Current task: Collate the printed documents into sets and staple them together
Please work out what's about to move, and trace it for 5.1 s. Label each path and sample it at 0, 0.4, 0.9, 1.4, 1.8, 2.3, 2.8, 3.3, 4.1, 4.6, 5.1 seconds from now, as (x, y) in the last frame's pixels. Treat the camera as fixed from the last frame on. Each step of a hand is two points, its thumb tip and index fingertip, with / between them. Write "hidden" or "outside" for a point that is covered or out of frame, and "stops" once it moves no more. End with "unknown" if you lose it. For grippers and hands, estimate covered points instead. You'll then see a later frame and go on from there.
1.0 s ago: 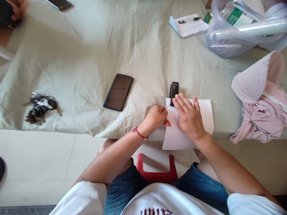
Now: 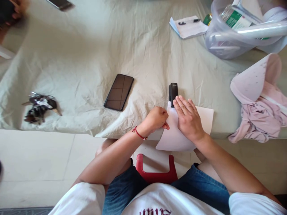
stack of white printed documents: (184, 130) (184, 130) (182, 129) (182, 120) (174, 105) (179, 92) (180, 96) (158, 100) (174, 102) (174, 102) (176, 100)
sheaf of white printed sheets with blank back: hidden hidden hidden hidden hidden hidden hidden (202, 75) (228, 106) (228, 103) (229, 99)
left hand: (165, 116)/(167, 120) (167, 115)/(168, 119) (170, 120)/(169, 126) (169, 114)/(162, 115) (146, 89)/(144, 93) (160, 90)/(158, 95) (156, 86)/(156, 93) (154, 86)/(154, 93) (158, 91)/(158, 92) stops
right hand: (180, 112)/(171, 100) (180, 112)/(170, 100) (181, 100)/(174, 91) (225, 75)/(205, 82) (193, 91)/(189, 93) (196, 84)/(197, 82) (199, 86)/(200, 80) (215, 78)/(226, 87) (217, 76)/(216, 79) (211, 78)/(204, 88) (212, 78)/(205, 78)

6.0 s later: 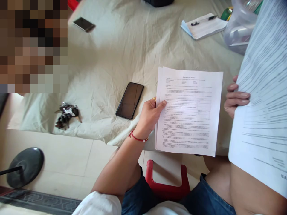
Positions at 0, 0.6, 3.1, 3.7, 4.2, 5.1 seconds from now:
stack of white printed documents: (188, 112) (188, 111) (164, 96) (160, 120) (155, 102) (185, 112)
sheaf of white printed sheets with blank back: (264, 107) (263, 108) (209, 81) (198, 93) (198, 96) hidden
left hand: (171, 99)/(170, 101) (170, 99)/(169, 101) (169, 100)/(163, 101) (164, 94)/(162, 103) (164, 94)/(155, 100) (162, 100)/(155, 99)
right hand: (234, 82)/(225, 83) (234, 83)/(227, 80) (222, 88)/(230, 86) (216, 92)/(220, 83) (215, 94)/(219, 84) unknown

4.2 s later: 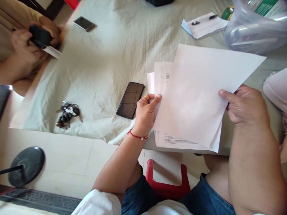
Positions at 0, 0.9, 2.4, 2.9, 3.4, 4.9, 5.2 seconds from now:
stack of white printed documents: (156, 102) (185, 111) (184, 105) (162, 109) (157, 103) (182, 109) (183, 105)
sheaf of white printed sheets with blank back: (198, 96) hidden hidden (206, 81) (201, 87) hidden (262, 130)
left hand: (164, 93)/(156, 100) (162, 99)/(155, 99) (161, 99)/(166, 98) (165, 92)/(164, 106) (163, 96)/(159, 100) (155, 96)/(153, 100) (154, 95)/(152, 99)

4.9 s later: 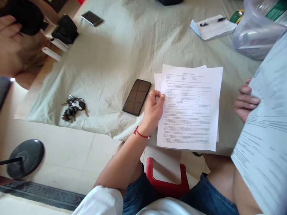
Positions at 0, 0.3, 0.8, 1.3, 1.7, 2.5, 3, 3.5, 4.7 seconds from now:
left hand: (162, 94)/(160, 98) (161, 93)/(159, 97) (160, 93)/(158, 98) (167, 92)/(167, 93) (171, 99)/(170, 96) (172, 104)/(175, 102) (172, 104)/(174, 102) (172, 104)/(173, 102) (169, 104)/(171, 105)

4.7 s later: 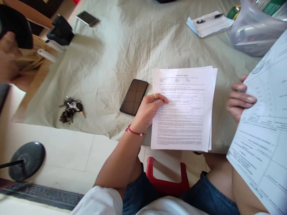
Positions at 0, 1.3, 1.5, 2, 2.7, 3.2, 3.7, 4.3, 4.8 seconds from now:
right hand: (240, 79)/(244, 78) (242, 81)/(242, 78) (245, 81)/(243, 78) (240, 80)/(241, 78) (245, 82)/(243, 79) (239, 81)/(241, 78) (240, 80)/(240, 78) (239, 81)/(240, 79) (239, 82)/(237, 79)

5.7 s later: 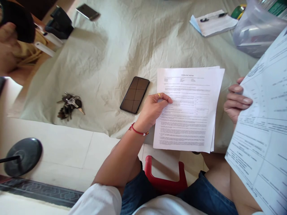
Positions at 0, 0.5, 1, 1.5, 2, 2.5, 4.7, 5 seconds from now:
stack of white printed documents: (187, 109) (187, 109) (187, 109) (187, 109) (187, 109) (187, 109) (166, 99) (163, 103)
sheaf of white printed sheets with blank back: (261, 125) (260, 125) (260, 124) (260, 124) (258, 125) (258, 125) (208, 88) (200, 99)
right hand: (239, 83)/(240, 80) (238, 83)/(239, 80) (237, 83)/(238, 80) (237, 82)/(234, 81) (236, 83)/(233, 82) (236, 83)/(234, 82) (221, 93)/(230, 93) (220, 94)/(224, 84)

